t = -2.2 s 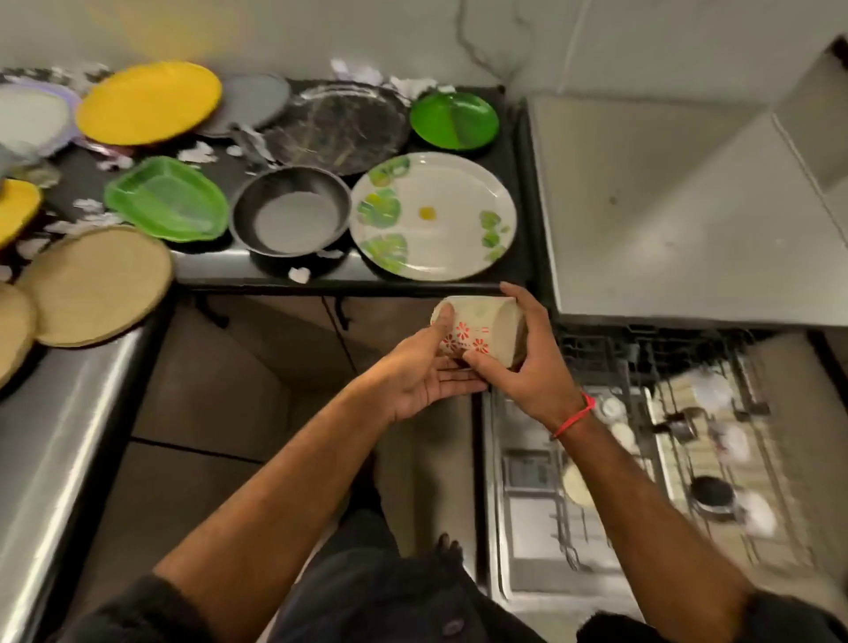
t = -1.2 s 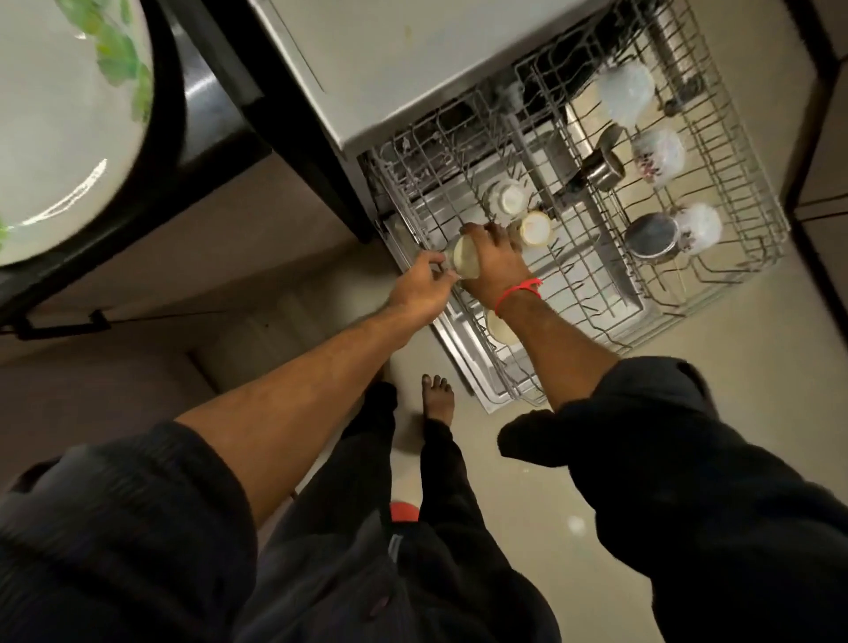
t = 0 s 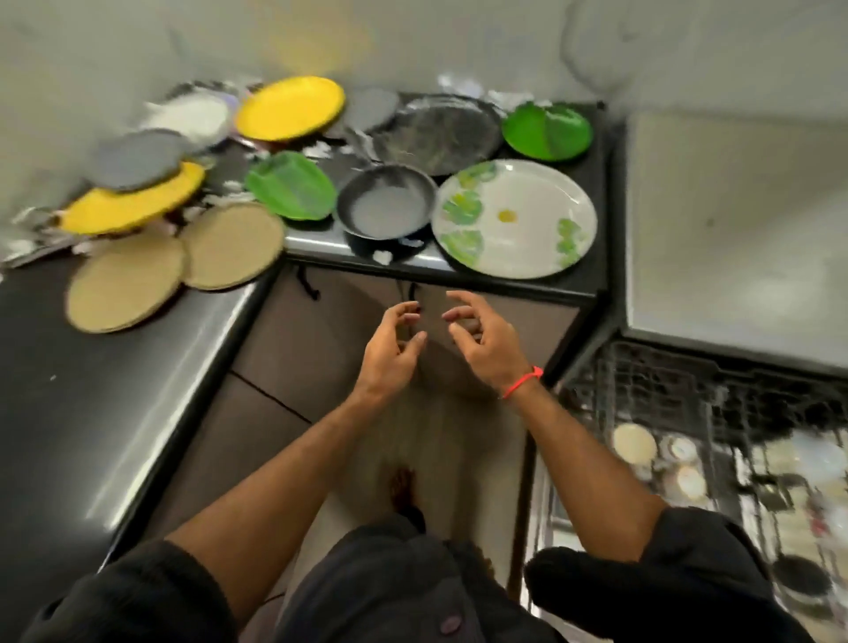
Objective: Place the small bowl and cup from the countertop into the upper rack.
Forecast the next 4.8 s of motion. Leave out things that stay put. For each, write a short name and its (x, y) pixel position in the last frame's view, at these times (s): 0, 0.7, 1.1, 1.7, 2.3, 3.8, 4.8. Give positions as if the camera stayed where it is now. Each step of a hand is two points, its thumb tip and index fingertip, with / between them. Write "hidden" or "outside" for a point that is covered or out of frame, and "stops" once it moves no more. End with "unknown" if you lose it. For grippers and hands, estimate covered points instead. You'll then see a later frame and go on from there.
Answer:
small steel cup: hidden (23, 216) (23, 216) (42, 206) (49, 155) (516, 325) (716, 419)
small clear glass: (217, 158) (217, 158) (217, 158) (218, 156) (218, 154) (646, 374) (721, 540)
left hand: (415, 334)/(407, 306) (125, 262)/(105, 245) (43, 255)/(20, 241) (62, 210)/(28, 210) (44, 146)/(33, 155) (524, 320)/(525, 323) (718, 436)/(707, 397)
right hand: (443, 326)/(439, 295) (156, 246)/(149, 212) (92, 227)/(81, 197) (152, 158)/(141, 136) (198, 163)/(212, 142) (669, 376)/(665, 377) (709, 535)/(743, 543)

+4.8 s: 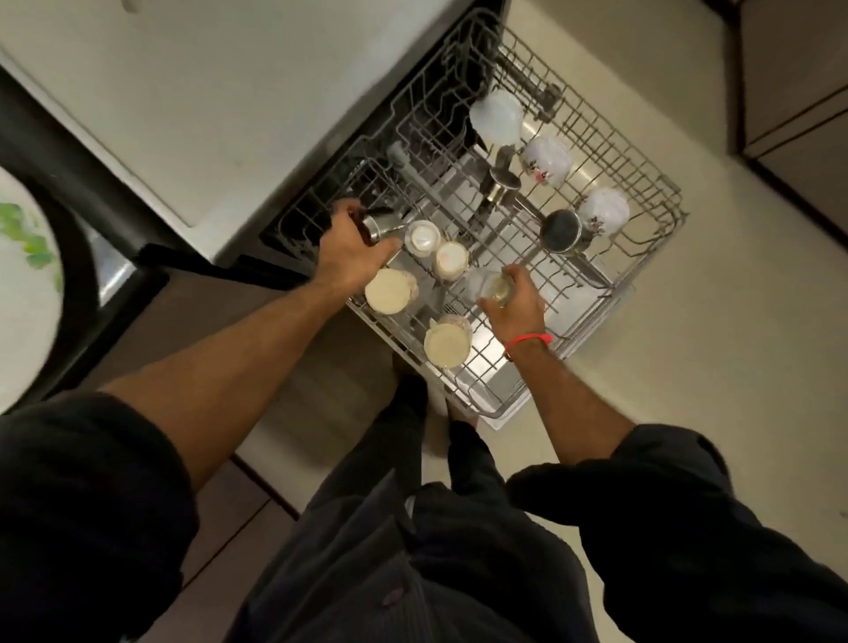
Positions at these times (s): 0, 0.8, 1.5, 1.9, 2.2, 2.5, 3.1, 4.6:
small steel cup: (380, 225) (397, 203) (390, 191) (403, 204) (405, 210) (402, 205) (383, 215) hidden
small clear glass: (492, 285) (476, 274) (472, 273) (475, 273) (473, 274) (472, 276) hidden hidden
left hand: (398, 236)/(360, 204) (401, 225)/(391, 190) (390, 217)/(390, 175) (387, 228)/(409, 194) (386, 242)/(406, 198) (387, 249)/(398, 197) (370, 305)/(367, 248) outside
right hand: (479, 302)/(501, 275) (468, 298)/(484, 268) (462, 296)/(482, 269) (463, 297)/(484, 270) (462, 298)/(481, 270) (459, 297)/(480, 269) (461, 308)/(455, 282) outside

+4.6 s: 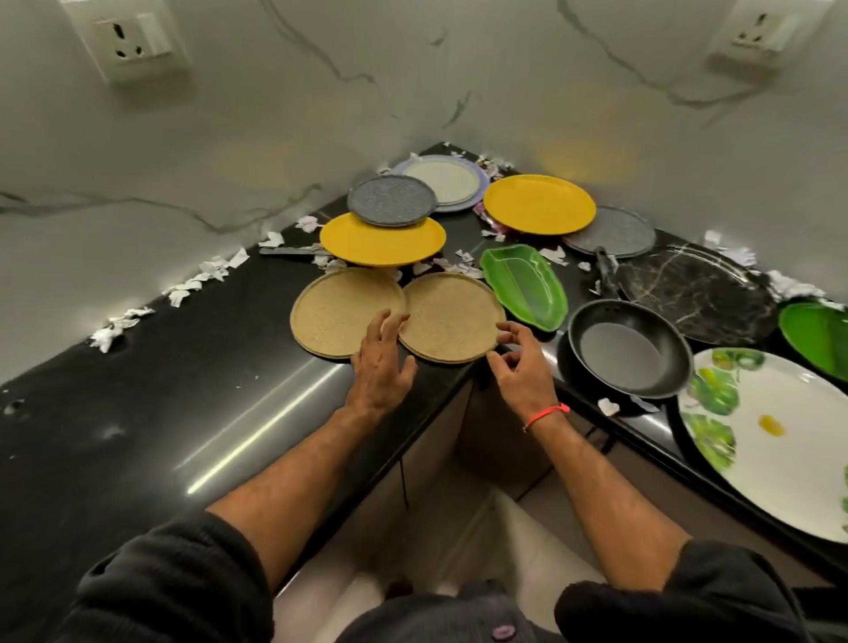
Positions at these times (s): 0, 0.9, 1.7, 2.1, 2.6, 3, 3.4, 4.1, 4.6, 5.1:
yellow plate: (383, 239) (378, 240) (235, 330) (246, 317) (266, 315) stops
black frying pan: (629, 349) (629, 349) (629, 349) (629, 349) (629, 349) (630, 348) (618, 351) (617, 325) (609, 328) (609, 328)
left hand: (410, 359)/(402, 316) (335, 256)/(334, 251) (181, 356)/(172, 359) (237, 343)/(182, 359) (440, 336)/(437, 307) (501, 353)/(494, 333) (550, 344)/(537, 316) (527, 346)/(542, 316) (525, 312)/(523, 299) (455, 248)/(443, 227)
right hand: (488, 353)/(494, 325) (449, 257)/(447, 243) (405, 291)/(401, 274) (446, 320)/(438, 306) (582, 341)/(578, 322) (603, 376)/(601, 375) (602, 394)/(589, 373) (669, 360)/(640, 338) (636, 317)/(618, 296) (582, 258)/(585, 231)

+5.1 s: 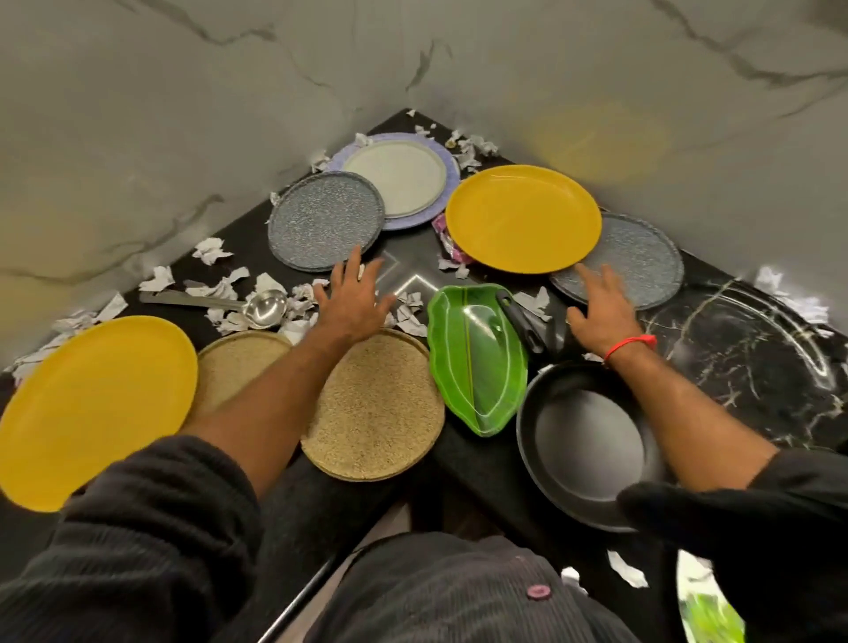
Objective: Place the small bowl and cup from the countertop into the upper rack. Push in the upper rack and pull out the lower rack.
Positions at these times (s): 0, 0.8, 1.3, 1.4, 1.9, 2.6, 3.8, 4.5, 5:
yellow plate: (523, 219) (523, 213) (538, 128) (535, 134) (505, 223) (537, 258) hidden hidden hidden
grey speckled plate: (326, 220) (376, 244) (391, 246) (387, 244) (345, 251) (378, 283) hidden hidden hidden
left hand: (392, 297)/(378, 263) (411, 277)/(398, 288) (426, 291)/(415, 282) (425, 294)/(414, 277) (391, 294)/(374, 272) (538, 362)/(570, 329) outside outside outside
right hand: (570, 312)/(579, 270) (553, 247)/(562, 259) (580, 206)/(584, 201) (583, 206)/(586, 203) (550, 268)/(548, 263) (714, 396)/(707, 381) outside unknown

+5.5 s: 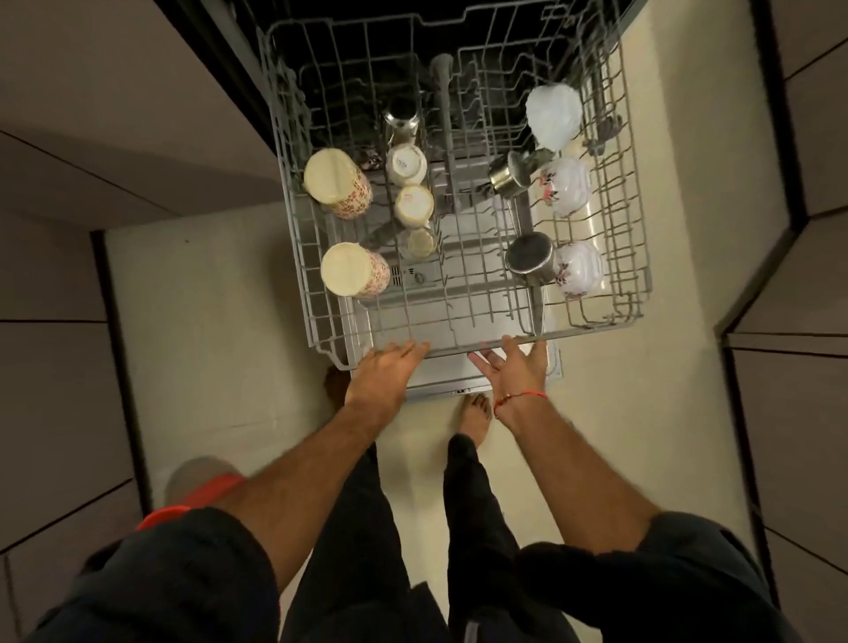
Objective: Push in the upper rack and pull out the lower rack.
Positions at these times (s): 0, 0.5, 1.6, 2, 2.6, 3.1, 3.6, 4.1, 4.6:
upper dishwasher wire rack: (457, 192) (454, 116) outside outside stops
lower dishwasher wire rack: hidden hidden (417, 121) (417, 121) (417, 121) (428, 125) (434, 166) (442, 234) (448, 279)
left hand: (389, 375)/(423, 335) (370, 279)/(406, 247) (357, 56)/(374, 27) (375, 119)/(367, 69) (393, 157)/(382, 125) (380, 176)/(386, 148) (382, 238)/(393, 210) (394, 319)/(406, 293) (390, 377)/(412, 342)
right hand: (498, 342)/(529, 334) (481, 247)/(514, 237) (448, 23)/(496, 44) (452, 116)/(501, 86) (461, 161)/(474, 118) (475, 159)/(476, 148) (488, 219)/(485, 214) (503, 304)/(498, 301) (507, 350)/(503, 346)

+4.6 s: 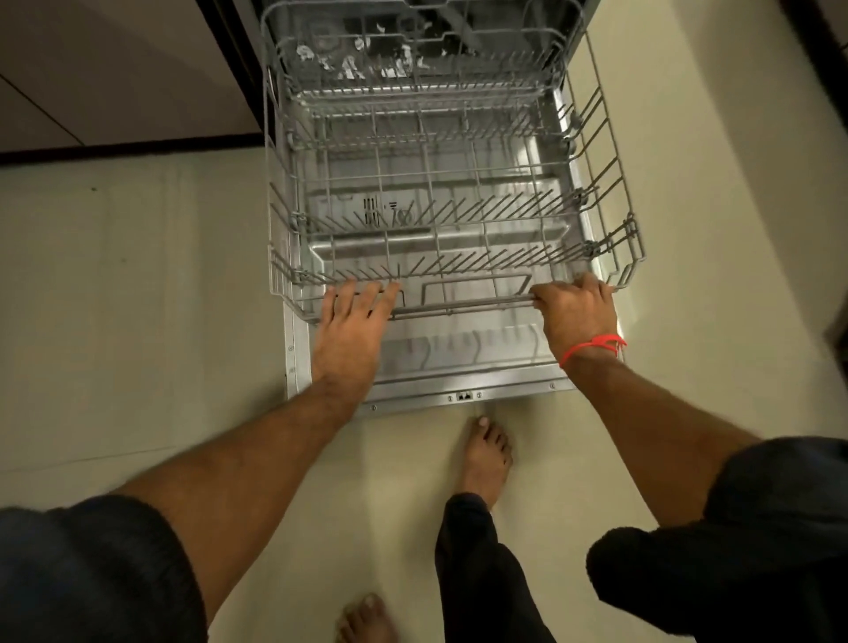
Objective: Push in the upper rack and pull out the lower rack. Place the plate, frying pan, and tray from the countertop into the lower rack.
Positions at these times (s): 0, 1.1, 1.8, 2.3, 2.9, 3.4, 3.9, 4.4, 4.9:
lower dishwasher wire rack: (448, 172) (452, 156) stops

